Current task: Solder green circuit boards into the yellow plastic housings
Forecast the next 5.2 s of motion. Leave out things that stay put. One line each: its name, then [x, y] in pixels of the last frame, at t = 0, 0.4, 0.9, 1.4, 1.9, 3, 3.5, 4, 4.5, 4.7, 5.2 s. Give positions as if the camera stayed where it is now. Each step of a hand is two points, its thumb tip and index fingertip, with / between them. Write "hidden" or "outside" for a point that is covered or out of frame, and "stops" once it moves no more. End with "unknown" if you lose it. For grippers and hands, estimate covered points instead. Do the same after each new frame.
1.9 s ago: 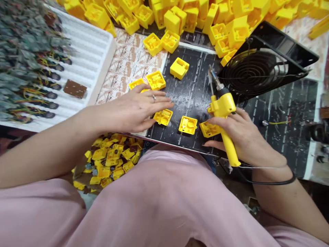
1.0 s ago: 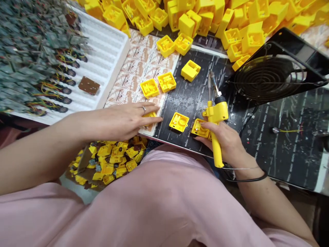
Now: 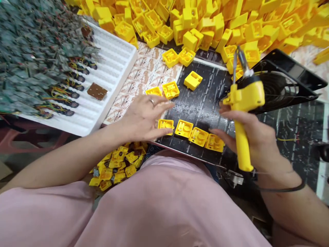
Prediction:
yellow soldering gun: [244, 106] [204, 61] [225, 90] [217, 97] [213, 95] [216, 105] [222, 116] [232, 131] [220, 122] [215, 124] [229, 135]
yellow plastic housing: [154, 92] [157, 94] [161, 98] [164, 101] [190, 120] stops
yellow plastic housing: [171, 90] [178, 91] [192, 110] [206, 123] stops
yellow plastic housing: [193, 80] [193, 73] [211, 105] [208, 111] [206, 119] [208, 120] [221, 126] stops
yellow plastic housing: [171, 58] [171, 58] [171, 58] [171, 58] [173, 58] [161, 103] [177, 115] stops
green and brown circuit board: [97, 91] [97, 91] [97, 91] [97, 91] [97, 91] [97, 91] [112, 94] [132, 98] [191, 129] [186, 131] [149, 134]
left hand: [170, 124]/[172, 103] [179, 100]/[179, 82] [183, 101]/[185, 101] [158, 108]/[170, 94] [173, 67]/[174, 53] [153, 103]/[158, 91] [108, 87]/[112, 80] [128, 90]/[132, 80] [171, 140]/[182, 117] [182, 138]/[190, 118] [168, 125]/[167, 122]
right hand: [209, 130]/[214, 115] [192, 79]/[189, 69] [208, 111]/[208, 98] [201, 118]/[202, 105] [197, 115]/[195, 104] [202, 122]/[200, 110] unknown

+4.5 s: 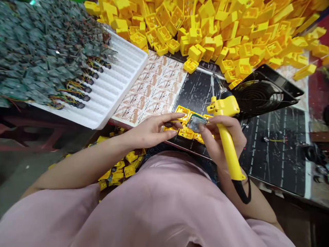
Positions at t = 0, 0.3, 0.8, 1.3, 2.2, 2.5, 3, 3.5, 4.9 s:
yellow soldering gun: [224, 115] [220, 117] [231, 128] [242, 138] [208, 140] [209, 137] [211, 138] [208, 141] hidden
green and brown circuit board: [197, 123] [194, 125] [159, 127] hidden hidden hidden hidden hidden [155, 124]
left hand: [178, 133]/[187, 115] [191, 129]/[196, 114] [178, 119]/[175, 117] [164, 119]/[164, 122] [165, 120]/[161, 123] [167, 119]/[163, 123] [165, 124]/[162, 127] [165, 125]/[161, 130] [138, 98]/[133, 77]

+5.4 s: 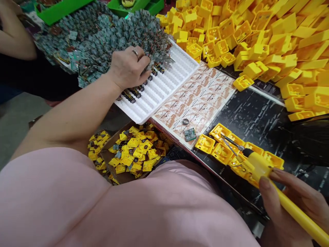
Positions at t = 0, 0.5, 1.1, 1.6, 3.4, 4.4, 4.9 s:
yellow soldering gun: hidden [264, 172] [263, 169] [303, 162] hidden [263, 164] [273, 159]
bunch of wired circuit boards: [144, 58] [165, 43] [177, 79] stops
left hand: [152, 77]/[147, 63] [161, 52]/[156, 31] [165, 68]/[170, 64] [237, 114]/[236, 110] [208, 127]/[205, 129] [204, 128]/[202, 130] [209, 126]/[205, 130]

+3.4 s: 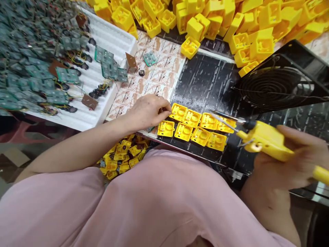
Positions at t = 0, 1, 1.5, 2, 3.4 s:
yellow soldering gun: hidden [209, 134] [214, 128] [212, 126] [201, 127]
left hand: [167, 111]/[168, 112] [165, 113]/[165, 115] [167, 110]/[167, 114] [169, 106]/[170, 110] [172, 104]/[170, 107]

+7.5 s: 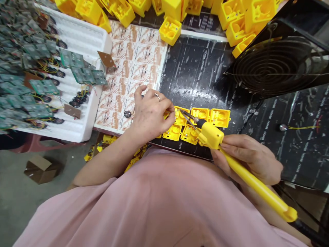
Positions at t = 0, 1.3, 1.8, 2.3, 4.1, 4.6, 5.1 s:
yellow soldering gun: [212, 137] hidden hidden [246, 125] [220, 156] [199, 155] [203, 156]
green and brown circuit board: [106, 60] [106, 60] [104, 58] [159, 93] hidden hidden hidden
left hand: [171, 109]/[171, 114] [174, 110]/[173, 116] [107, 46]/[95, 56] [165, 88]/[152, 94] [163, 124]/[162, 126] stops

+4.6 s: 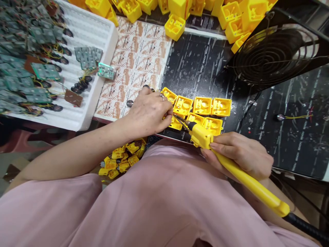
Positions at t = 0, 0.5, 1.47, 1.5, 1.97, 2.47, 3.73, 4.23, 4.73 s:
yellow soldering gun: [204, 138] [207, 138] [221, 136] [222, 136] [218, 135] hidden hidden [233, 124] [247, 114]
left hand: [167, 112]/[164, 116] [166, 112]/[163, 116] [166, 112]/[163, 116] [167, 112]/[163, 116] [168, 111]/[163, 116] [166, 116]/[165, 122] [168, 121]/[162, 125] [115, 72]/[115, 67] [129, 25]/[138, 39]
right hand: [200, 146]/[211, 152] [208, 143]/[216, 149] unknown

